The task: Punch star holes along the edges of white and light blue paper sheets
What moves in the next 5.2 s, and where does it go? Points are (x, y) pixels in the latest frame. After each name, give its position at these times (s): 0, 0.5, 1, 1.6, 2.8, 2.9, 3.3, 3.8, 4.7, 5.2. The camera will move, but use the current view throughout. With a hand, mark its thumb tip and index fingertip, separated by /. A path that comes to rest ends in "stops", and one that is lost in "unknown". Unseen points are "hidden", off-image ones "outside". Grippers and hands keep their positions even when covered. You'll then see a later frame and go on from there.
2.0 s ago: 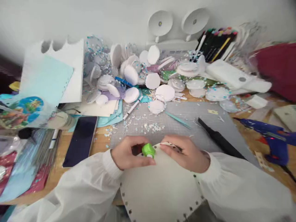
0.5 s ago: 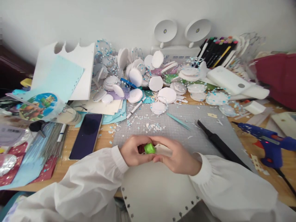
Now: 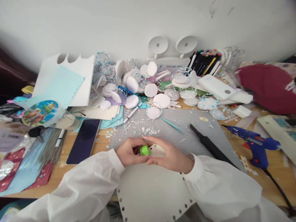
small green star hole punch: (145, 150) (149, 149) (153, 146) (156, 139) (153, 150) (153, 149) (154, 152) stops
white paper sheet with star holes: (154, 188) (153, 183) (154, 181) (155, 183) (154, 185) (154, 185) (152, 182) (153, 183) (153, 184) (152, 189)
left hand: (152, 160)/(146, 155) (150, 151)/(149, 149) (148, 155)/(143, 158) (148, 152)/(144, 159) (146, 152)/(146, 157) (146, 151)/(146, 157) (146, 151)/(147, 155) (145, 151)/(146, 153) (144, 150)/(144, 152) (156, 159)/(147, 150)
right hand: (147, 164)/(144, 138) (150, 154)/(145, 143) (154, 154)/(152, 140) (158, 144)/(154, 133) (153, 159)/(150, 146) (152, 159)/(151, 145) (152, 161)/(152, 150) (152, 161)/(149, 149) (150, 157)/(149, 152) (152, 154)/(155, 155)

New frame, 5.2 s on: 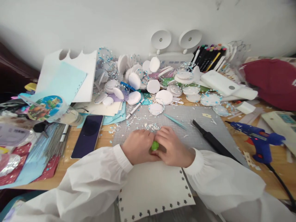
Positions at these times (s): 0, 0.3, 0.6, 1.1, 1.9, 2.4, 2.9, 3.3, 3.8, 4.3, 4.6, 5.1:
small green star hole punch: (154, 146) (156, 146) (155, 144) (156, 138) (161, 131) (158, 137) (160, 127) (153, 143) (153, 146) stops
white paper sheet with star holes: (155, 181) (155, 182) (152, 179) (151, 176) (149, 184) (148, 182) (147, 181) (148, 181) (149, 181) (148, 180) stops
teal tweezers: (175, 121) (175, 121) (175, 121) (175, 121) (175, 121) (175, 121) (175, 121) (175, 121) (174, 120) (173, 120) (175, 128) (170, 138)
left hand: (158, 154)/(149, 144) (155, 152)/(150, 144) (157, 151)/(150, 143) (149, 148)/(145, 145) (151, 157)/(147, 155) (151, 151)/(153, 151) (151, 150)/(153, 152) (155, 149)/(153, 145) (154, 153)/(156, 145) (154, 154)/(156, 149) stops
right hand: (155, 149)/(158, 149) (158, 148)/(157, 148) (157, 146)/(157, 147) (152, 145)/(152, 136) (160, 132)/(159, 134) (157, 140)/(157, 134) (160, 130)/(161, 125) (152, 150)/(152, 142) (174, 121)/(174, 120) (173, 126)/(172, 118) (175, 129)/(178, 126) (167, 141)/(171, 138)

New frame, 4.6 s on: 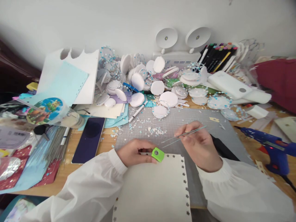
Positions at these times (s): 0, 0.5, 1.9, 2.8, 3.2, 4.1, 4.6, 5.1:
small green star hole punch: (158, 155) (158, 155) (158, 155) (158, 155) (158, 156) (156, 150) (143, 153) (143, 182)
white paper sheet with star holes: (153, 192) (151, 191) (151, 192) (151, 192) (151, 192) (155, 194) (154, 204) outside
teal tweezers: (184, 136) (178, 146) (180, 144) (178, 140) (180, 127) stops
left hand: (160, 164)/(162, 158) (160, 163)/(160, 157) (161, 165)/(161, 158) (160, 164)/(160, 158) (160, 165)/(160, 160) (157, 159)/(158, 149) (143, 163)/(143, 149) (139, 186)/(140, 172)
right hand: (184, 138)/(187, 133) (174, 150)/(179, 147) (177, 146)/(182, 144) (177, 141)/(182, 138) (177, 131)/(180, 127) (209, 154)/(198, 160) unknown

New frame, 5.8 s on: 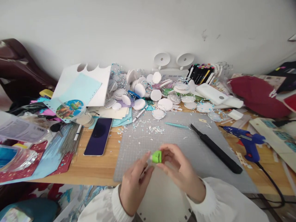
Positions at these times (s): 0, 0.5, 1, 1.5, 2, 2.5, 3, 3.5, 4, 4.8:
small green star hole punch: (156, 157) (145, 154) (157, 135) (179, 130) stops
white paper sheet with star holes: (162, 199) (159, 201) (155, 203) (153, 175) (161, 179) (160, 182) (160, 182) (160, 182) (163, 181) (147, 180)
right hand: (161, 161)/(163, 148) (150, 151)/(143, 151) (161, 137)/(155, 136) (182, 130)/(180, 122) (162, 146)/(158, 144) (162, 146)/(159, 149) (163, 151)/(157, 149) (163, 162)/(156, 149) (172, 163)/(163, 148) (172, 172)/(163, 159)

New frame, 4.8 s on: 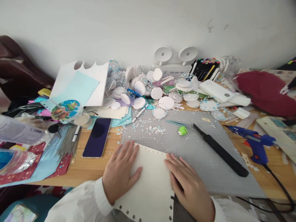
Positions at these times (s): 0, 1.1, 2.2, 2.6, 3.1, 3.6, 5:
white paper sheet with star holes: (147, 184) (146, 180) (146, 178) (146, 178) (145, 177) (144, 177) (147, 178)
black utility knife: (220, 150) (217, 146) (201, 156) (204, 156) (201, 160) (199, 158) (189, 154)
left hand: (141, 166)/(140, 146) (176, 176)/(170, 152) (168, 178)/(166, 152) (169, 179)/(165, 152) (168, 178)/(166, 152) (168, 177)/(164, 151) (161, 181)/(163, 154)
right hand: (173, 175)/(164, 161) (208, 143)/(215, 139) (198, 160)/(188, 152) (200, 162)/(189, 153) (197, 165)/(188, 155) (194, 161)/(185, 152) (188, 158)/(177, 151)

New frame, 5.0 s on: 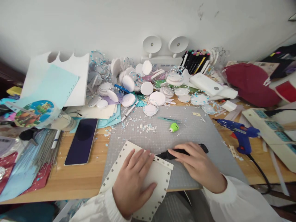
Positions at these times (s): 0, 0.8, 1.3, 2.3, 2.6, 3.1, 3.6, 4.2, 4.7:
white paper sheet with star holes: (138, 182) (138, 183) (141, 186) stops
black utility knife: (180, 152) (173, 152) (181, 161) (170, 149) (171, 151) (173, 159) (168, 153) (167, 146) (170, 140)
left hand: (152, 183)/(154, 155) (153, 187)/(151, 154) (159, 191)/(152, 155) (157, 186)/(147, 152) (155, 180)/(145, 151) (153, 177)/(144, 150) (153, 177)/(144, 150) (153, 177)/(144, 151) (148, 176)/(145, 158)
right hand: (180, 157)/(168, 150) (174, 157)/(160, 151) (185, 165)/(168, 159) (173, 153)/(157, 147) (174, 156)/(158, 150) (171, 164)/(157, 154) (168, 157)/(153, 149) (170, 150)/(154, 144) (172, 145)/(165, 134)

